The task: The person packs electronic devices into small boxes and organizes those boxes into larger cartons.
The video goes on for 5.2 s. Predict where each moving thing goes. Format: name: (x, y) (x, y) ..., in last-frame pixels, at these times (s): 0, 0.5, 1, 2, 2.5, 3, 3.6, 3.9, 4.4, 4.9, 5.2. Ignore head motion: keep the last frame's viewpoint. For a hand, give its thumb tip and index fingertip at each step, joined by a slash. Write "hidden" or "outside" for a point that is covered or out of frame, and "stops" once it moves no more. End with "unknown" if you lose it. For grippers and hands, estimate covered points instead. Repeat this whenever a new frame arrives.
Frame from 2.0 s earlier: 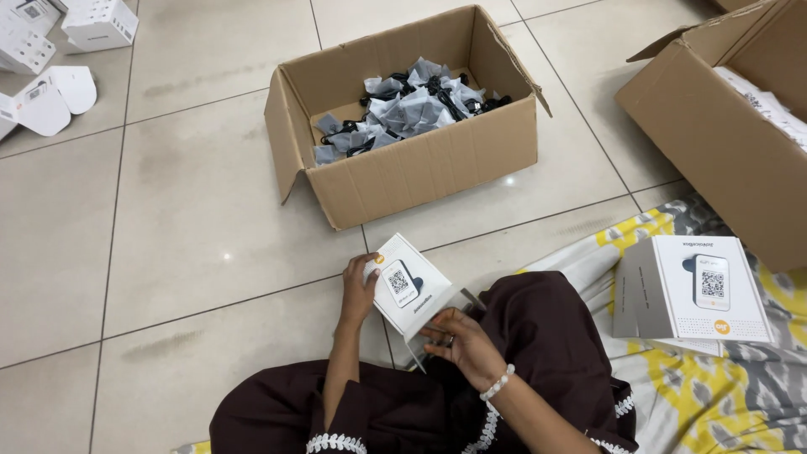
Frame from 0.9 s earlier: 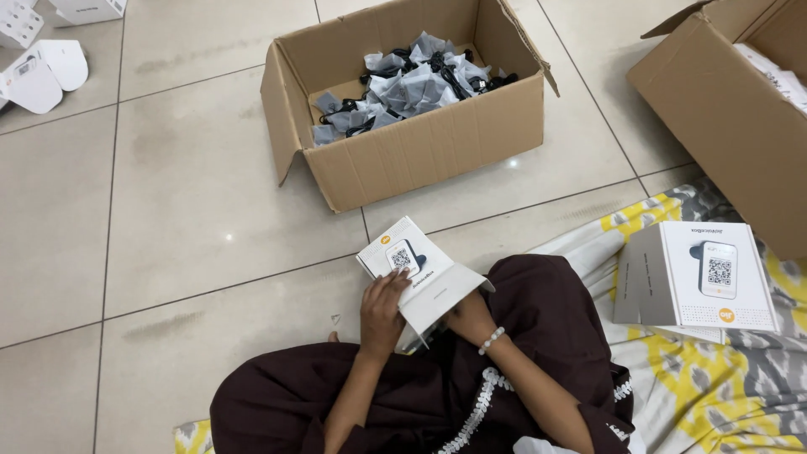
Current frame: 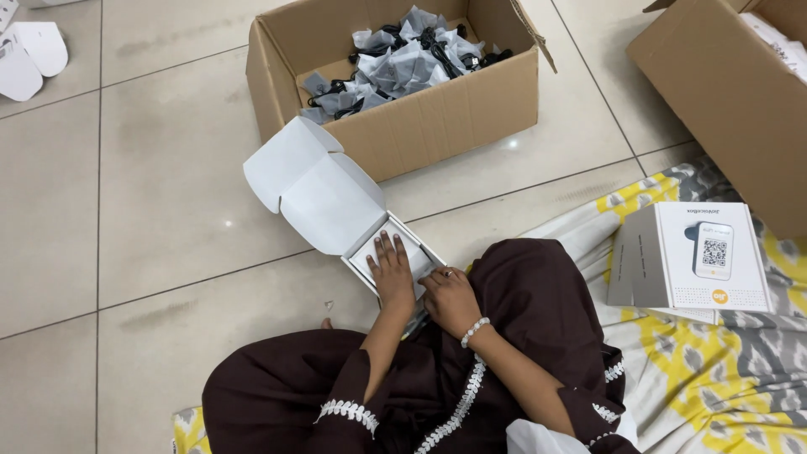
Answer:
white Jio product box: (392, 262) (395, 259) (397, 256) (392, 246) (387, 243) (386, 242) (389, 246) (387, 243) (386, 251) stops
left hand: (402, 274)/(394, 235) (403, 286)/(398, 228) (398, 262)/(390, 232) (408, 285)/(390, 224) (380, 252)/(381, 237) (378, 250)/(380, 234) (410, 270)/(384, 233) (424, 259)/(379, 215) (418, 264)/(379, 226) (415, 258)/(397, 214) (406, 267)/(373, 226)
right hand: (429, 298)/(422, 283) (427, 297)/(422, 284) (427, 294)/(421, 280) (437, 284)/(415, 256) (390, 251)/(389, 240) (387, 248)/(386, 240) (446, 82)/(450, 75) (429, 236)/(421, 211) (429, 239)/(419, 217) (428, 243)/(420, 221) (426, 246)/(417, 223)

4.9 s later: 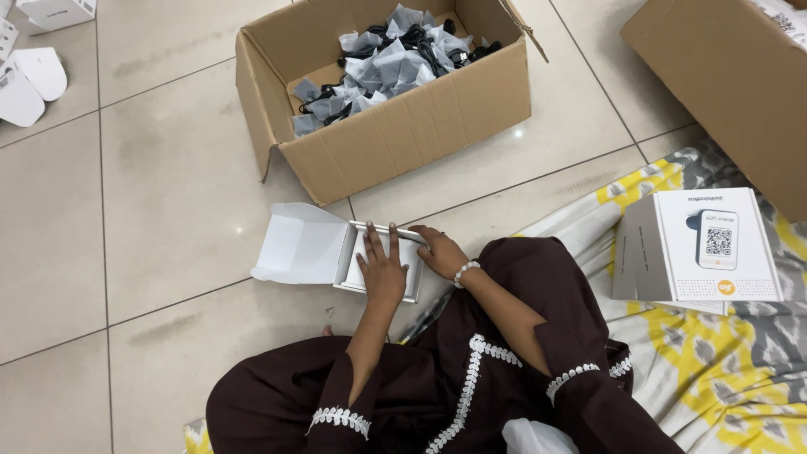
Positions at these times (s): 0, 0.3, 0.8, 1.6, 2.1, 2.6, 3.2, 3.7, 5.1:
white Jio product box: (378, 260) (374, 263) (380, 290) (392, 280) (403, 280) (393, 271) (393, 245) (393, 278) (443, 230)
left hand: (409, 266)/(387, 223) (401, 275)/(365, 236) (399, 286)/(356, 249) (376, 284)/(347, 259) (384, 289)/(385, 290) (385, 307)/(326, 274) (373, 283)/(362, 259) (354, 282)/(363, 257) (406, 307)/(383, 278)
right hand: (421, 250)/(411, 228) (418, 253)/(408, 231) (427, 301)/(432, 276) (389, 236)/(383, 208) (435, 272)/(427, 246) (432, 297)/(434, 223) (432, 277)/(422, 234) (427, 264)/(412, 235) (463, 222)/(479, 208)

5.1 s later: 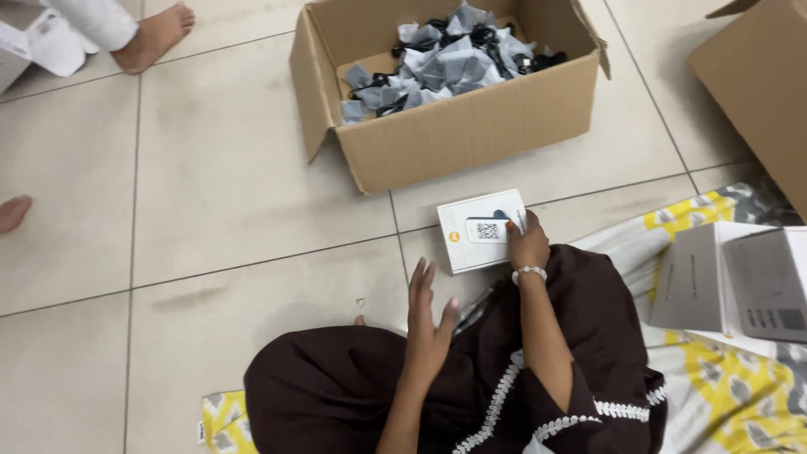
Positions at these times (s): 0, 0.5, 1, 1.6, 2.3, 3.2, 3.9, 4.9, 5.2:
white Jio product box: (769, 282) outside outside (498, 212) (442, 266) (434, 264) (439, 264) (441, 265) (436, 247)
left hand: (453, 301)/(430, 269) (402, 375)/(387, 351) (764, 318)/(718, 264) (446, 237)/(419, 210) (397, 240)/(393, 223) (410, 262)/(400, 233) (436, 271)/(434, 237) (416, 273)/(412, 249) (406, 253)/(401, 235)
right hand: (505, 225)/(522, 214) (277, 403)/(256, 380) outside (545, 241)/(543, 223) (451, 310)/(456, 293) (448, 275)/(430, 251) (463, 260)/(448, 251) (454, 256)/(444, 240) (463, 240)/(468, 230)

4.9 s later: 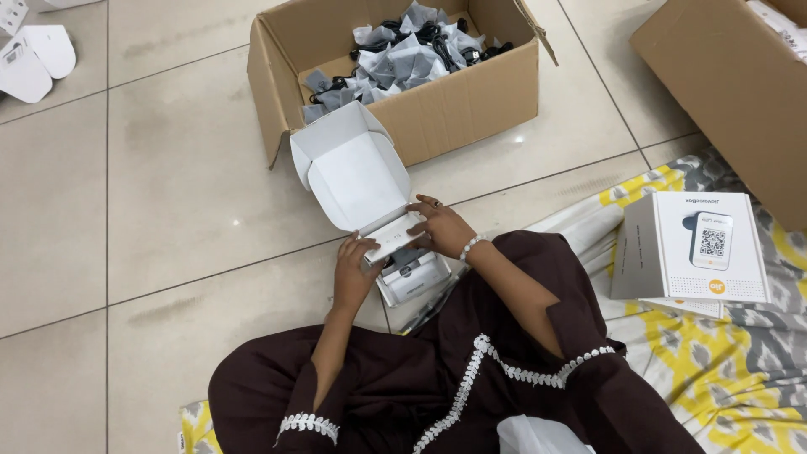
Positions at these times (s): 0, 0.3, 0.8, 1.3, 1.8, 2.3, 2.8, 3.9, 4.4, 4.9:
white Jio product box: (403, 257) (396, 240) (400, 235) (400, 235) (401, 232) (399, 235) (391, 239) (401, 262) (397, 262) (394, 260)
black cable in translucent wrap: hidden hidden hidden hidden (421, 254) (455, 34) (458, 9) stops
left hand: (383, 268)/(377, 245) (371, 249)/(364, 232) (371, 242)/(363, 230) (372, 241)/(362, 224) (374, 244)/(364, 222) (419, 265)/(393, 221) (390, 248)/(387, 212) (387, 270)/(382, 260) (390, 274)/(382, 262) (392, 279)/(368, 262)
right hand: (418, 247)/(406, 233) (422, 230)/(426, 220) (403, 243)/(400, 239) (401, 237)/(386, 228) (431, 269)/(431, 257) (481, 40)/(469, 49) (435, 246)/(434, 236) (436, 258)/(432, 248) (435, 248)/(436, 231) (430, 256)/(433, 243)

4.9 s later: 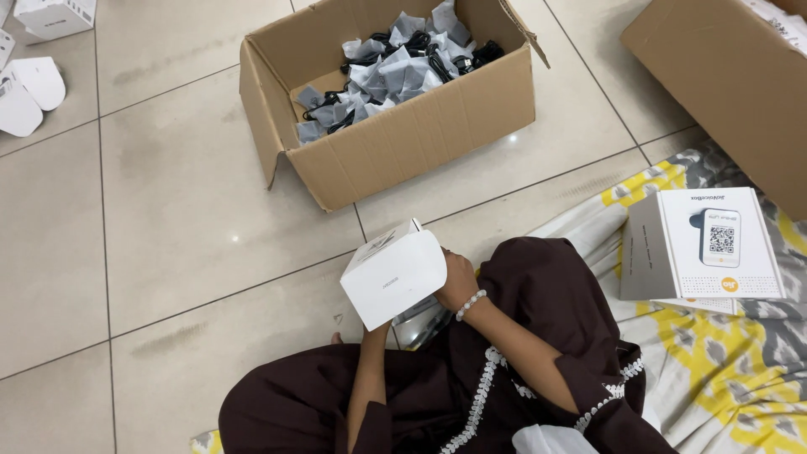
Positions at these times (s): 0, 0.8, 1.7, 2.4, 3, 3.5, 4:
white Jio product box: (395, 277) (408, 273) (407, 273) (395, 258) (435, 245) outside hidden
white Jio product box: hidden (745, 258) (745, 258) (745, 258) (745, 258) (776, 259) outside
left hand: (394, 296)/(367, 280) (404, 317)/(348, 270) (380, 294)/(370, 263) (417, 301)/(374, 279) (417, 280)/(386, 259) (372, 401)/(370, 398) (705, 316)/(677, 265)
right hand: (431, 273)/(433, 259) (449, 287)/(448, 219) (441, 263)/(438, 225) (441, 257)/(434, 212) (468, 230)/(484, 218) (195, 402)/(180, 345) outside

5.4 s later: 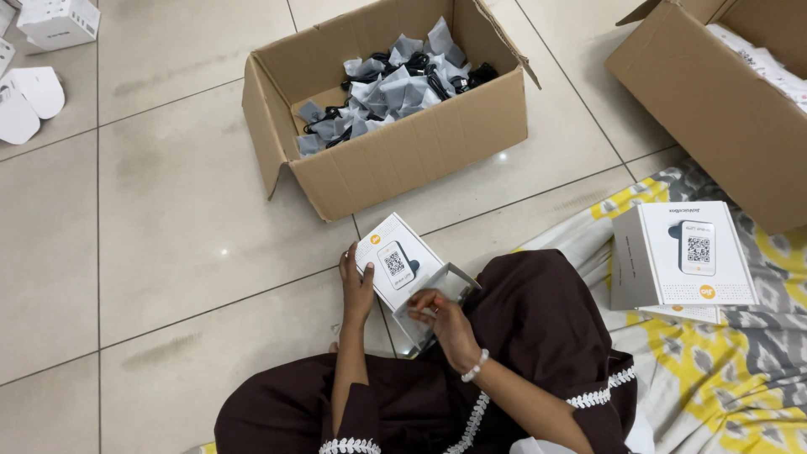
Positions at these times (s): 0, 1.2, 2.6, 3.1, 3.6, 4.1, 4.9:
white Jio product box: (406, 275) (411, 268) (417, 268) (416, 268) (413, 271) (408, 265) (385, 263)
left hand: (371, 264)/(355, 243) (393, 281)/(358, 255) (422, 272)/(415, 250) (423, 295)/(424, 289) (419, 299)/(412, 272) (417, 312)/(413, 273) (368, 276)/(332, 255)
right hand: (446, 299)/(418, 311) (400, 270)/(384, 253) (464, 280)/(455, 253) (468, 279)/(456, 246) (467, 280)/(454, 251) (453, 283)/(445, 252) (418, 298)/(424, 250)

